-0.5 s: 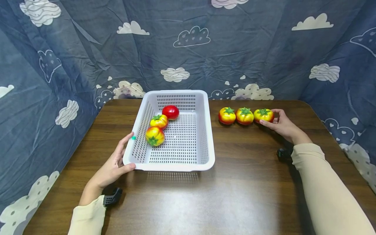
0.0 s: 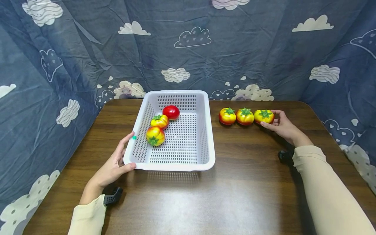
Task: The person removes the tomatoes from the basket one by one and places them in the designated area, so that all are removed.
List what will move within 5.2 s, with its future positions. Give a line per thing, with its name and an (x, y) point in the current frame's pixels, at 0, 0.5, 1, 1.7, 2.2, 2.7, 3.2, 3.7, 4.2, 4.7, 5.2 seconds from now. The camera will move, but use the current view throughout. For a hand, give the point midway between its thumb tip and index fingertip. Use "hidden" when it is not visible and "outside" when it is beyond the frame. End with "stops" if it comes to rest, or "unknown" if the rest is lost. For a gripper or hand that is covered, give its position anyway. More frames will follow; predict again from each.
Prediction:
right hand: (271, 116) (271, 116) (272, 117) (272, 120) (273, 120) (275, 113) (264, 106) (242, 100) (220, 101) (196, 108) (174, 122)

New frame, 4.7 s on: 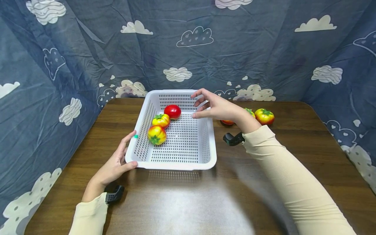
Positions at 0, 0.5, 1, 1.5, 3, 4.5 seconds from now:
right hand: (197, 107) (176, 121) (165, 127) (165, 130) (164, 134) (168, 136)

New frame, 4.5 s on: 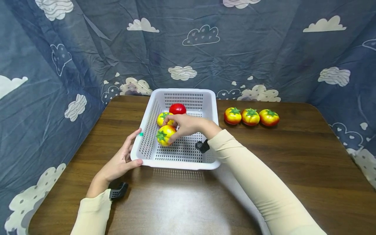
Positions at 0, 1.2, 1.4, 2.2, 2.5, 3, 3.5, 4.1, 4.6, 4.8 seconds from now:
yellow-red tomato: (166, 136) (194, 121) (200, 119) (220, 119) (229, 120) (236, 125) (236, 131) stops
right hand: (172, 134) (201, 120) (207, 119) (226, 117) (235, 118) (243, 124) (243, 129) stops

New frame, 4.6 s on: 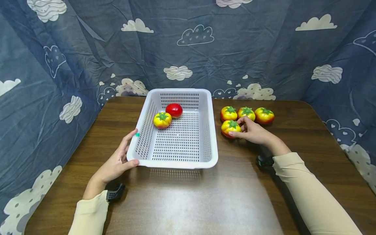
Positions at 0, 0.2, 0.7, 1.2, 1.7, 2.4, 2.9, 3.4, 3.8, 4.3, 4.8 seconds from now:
right hand: (239, 128) (239, 129) (241, 129) (243, 115) (221, 103) (183, 105) (170, 112) (168, 116) (169, 117) (169, 117) (168, 122)

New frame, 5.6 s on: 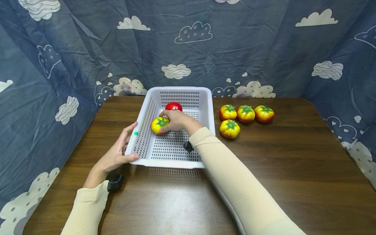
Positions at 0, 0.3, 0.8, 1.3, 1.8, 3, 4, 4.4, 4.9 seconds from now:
yellow-red tomato: (160, 125) (160, 126) (162, 126) (163, 127) (161, 125) (175, 118) (198, 113) (210, 110) (223, 112)
right hand: (165, 124) (165, 124) (166, 125) (166, 125) (165, 124) (178, 118) (201, 112) (213, 109) (226, 110)

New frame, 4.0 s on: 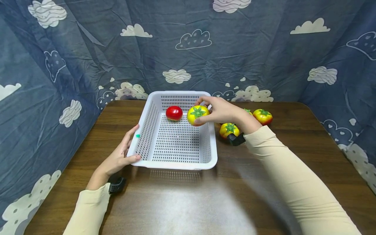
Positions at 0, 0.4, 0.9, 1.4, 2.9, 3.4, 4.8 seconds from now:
yellow-red tomato: (198, 116) (210, 113) (223, 115) (238, 119) (250, 133) stops
right hand: (201, 115) (213, 112) (225, 113) (240, 116) (252, 129) (252, 129) (254, 110)

